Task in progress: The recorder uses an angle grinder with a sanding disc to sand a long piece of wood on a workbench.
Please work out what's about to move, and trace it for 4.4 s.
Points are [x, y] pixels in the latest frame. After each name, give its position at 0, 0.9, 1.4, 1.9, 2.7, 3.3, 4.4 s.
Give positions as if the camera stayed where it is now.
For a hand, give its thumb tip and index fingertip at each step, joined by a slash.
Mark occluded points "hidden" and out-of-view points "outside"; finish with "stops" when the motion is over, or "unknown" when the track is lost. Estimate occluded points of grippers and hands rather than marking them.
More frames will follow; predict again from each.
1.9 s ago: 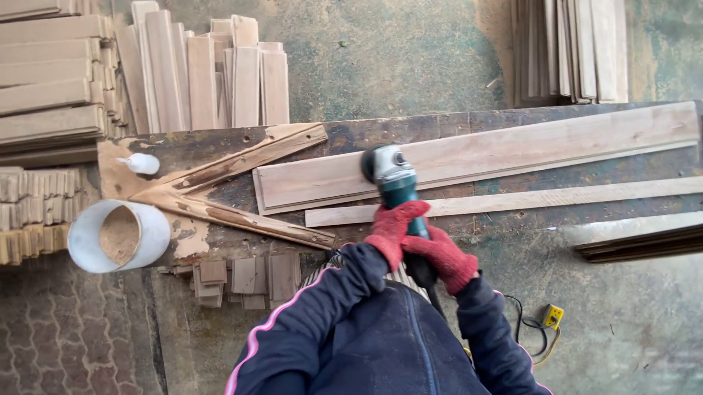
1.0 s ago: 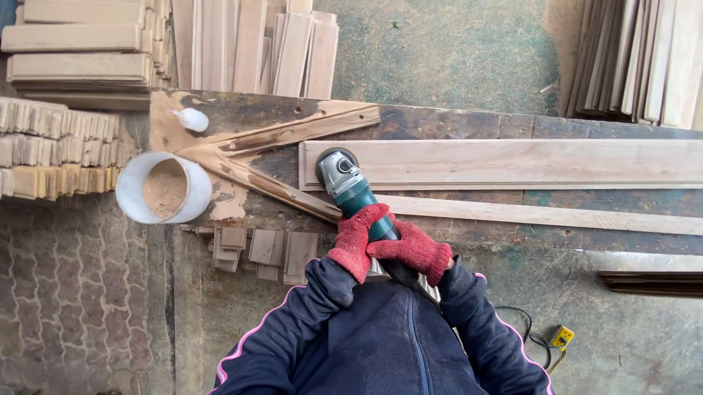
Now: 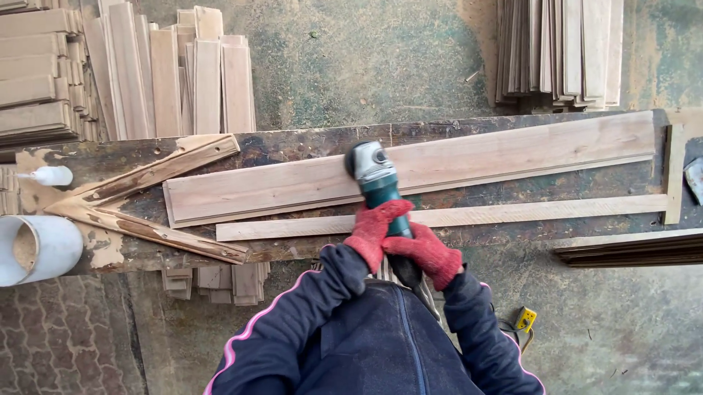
teal angle grinder with sanding disc: [383, 200] [415, 208] [393, 211] [388, 216] [344, 224] [438, 208] [463, 228]
left hand: [409, 203]/[393, 197] [435, 218]/[419, 204] [414, 224]/[400, 212] [410, 228]/[396, 217] [374, 223]/[357, 218] [459, 219]/[442, 204] [436, 257]/[434, 230]
right hand: [384, 246]/[391, 240] [402, 251]/[406, 244] [387, 262]/[392, 253] [388, 266]/[391, 254] [349, 268]/[354, 255] [416, 251]/[420, 250] [432, 275]/[439, 233]

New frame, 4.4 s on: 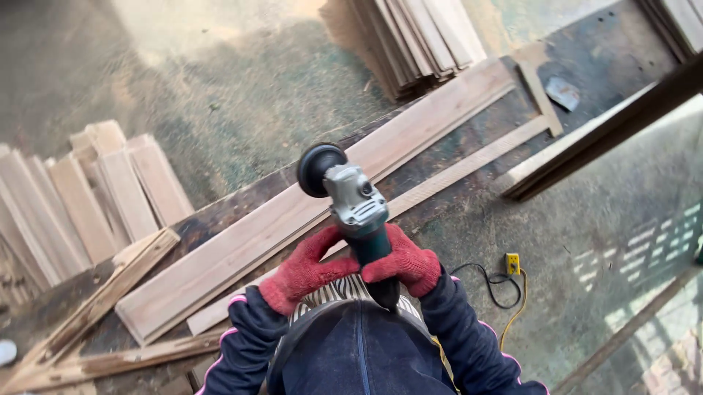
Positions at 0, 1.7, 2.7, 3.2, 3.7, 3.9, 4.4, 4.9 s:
teal angle grinder with sanding disc: [364, 228] [596, 268] [584, 265] [588, 270] [574, 241] [541, 228] [529, 185] [546, 139]
long pale wooden plank: [324, 195] [345, 106] [329, 213] [357, 202] [361, 198] [364, 194] [378, 184] [381, 187]
left hand: [360, 262]/[350, 240] [311, 137]/[250, 97] [367, 222]/[370, 232] [368, 214]/[339, 188] [371, 212]/[341, 184] [372, 207]/[357, 178] [405, 158]/[390, 162] [404, 161]/[394, 161]
right hand: [355, 284]/[349, 243] [574, 291]/[562, 258] [569, 286]/[554, 255] [565, 292]/[554, 261] [561, 269]/[548, 243] [534, 251]/[523, 229] [526, 206]/[515, 188] [540, 152]/[535, 147]

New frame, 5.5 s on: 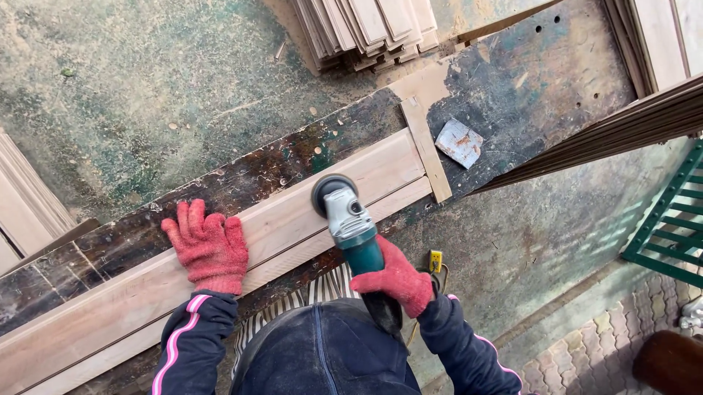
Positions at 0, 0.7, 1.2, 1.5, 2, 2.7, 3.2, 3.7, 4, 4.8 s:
teal angle grinder with sanding disc: [361, 252] [384, 246] [383, 254] [433, 225] [416, 234] [364, 258] [407, 222] [426, 219] [380, 241] [314, 285]
long pale wooden plank: [187, 267] [189, 268] [191, 266] [193, 271] [194, 268] [194, 265] [195, 266] [193, 264] [191, 266] [157, 293]
right hand: [342, 291]/[349, 247] [369, 279]/[376, 242] [370, 286]/[377, 249] [409, 255]/[414, 230] [392, 267]/[397, 239] [352, 296]/[357, 254] [384, 262]/[389, 225] [405, 251]/[409, 219] [364, 278]/[368, 238] [298, 328]/[305, 282]

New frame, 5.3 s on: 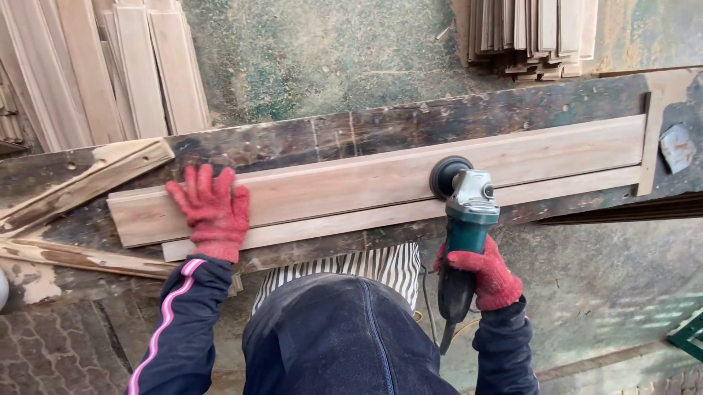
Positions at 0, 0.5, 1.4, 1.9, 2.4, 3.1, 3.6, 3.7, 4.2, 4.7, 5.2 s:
teal angle grinder with sanding disc: [466, 236] [352, 249] [335, 226] [389, 220] [376, 218] [286, 228] [475, 204] [456, 202] [291, 230] [299, 235] [444, 208]
long pale wooden plank: [379, 181] [376, 173] [366, 163] [378, 171] [366, 169] [368, 162] [365, 171] [366, 169] [373, 165] [362, 176] [374, 171]
left hand: [248, 185]/[232, 169] [243, 178]/[228, 159] [222, 189]/[214, 174] [221, 191]/[214, 176] [221, 185]/[215, 168] stops
right hand: [440, 261]/[447, 235] [333, 283]/[345, 247] [312, 255]/[328, 224] [367, 250]/[375, 222] [352, 246]/[362, 216] [268, 261]/[283, 223] [457, 217]/[454, 198] [438, 217]/[436, 198] [269, 260]/[285, 224] [279, 266]/[294, 231] [420, 230]/[426, 205]

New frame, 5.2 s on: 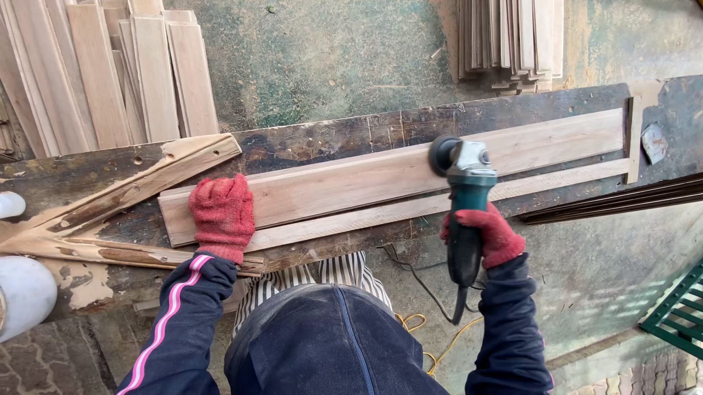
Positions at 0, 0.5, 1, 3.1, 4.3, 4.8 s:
teal angle grinder with sanding disc: [469, 200] [363, 225] [458, 200] [440, 221] [390, 241] [406, 226]
long pale wooden plank: [399, 172] [403, 171] [396, 171] [396, 166] [391, 169] [380, 174]
right hand: [452, 220]/[450, 200] [348, 250]/[353, 221] [441, 220]/[439, 199] [428, 242]/[426, 214] [375, 271]/[376, 237] [390, 252]/[388, 226]

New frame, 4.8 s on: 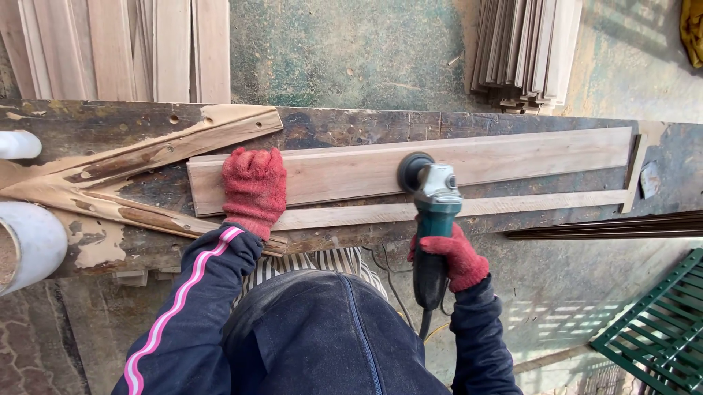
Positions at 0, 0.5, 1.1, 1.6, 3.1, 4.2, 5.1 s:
teal angle grinder with sanding disc: [436, 224] [432, 225] [389, 232] [459, 210] [346, 222] [557, 196] [407, 195]
long pale wooden plank: [415, 168] [418, 165] [424, 158] [423, 162] [423, 161] [432, 161] [426, 153]
right hand: [419, 246]/[415, 221] [412, 244]/[411, 217] [378, 260]/[379, 227] [442, 232]/[437, 205] [335, 252]/[337, 219] [551, 205]/[537, 188] [389, 216]/[394, 188]

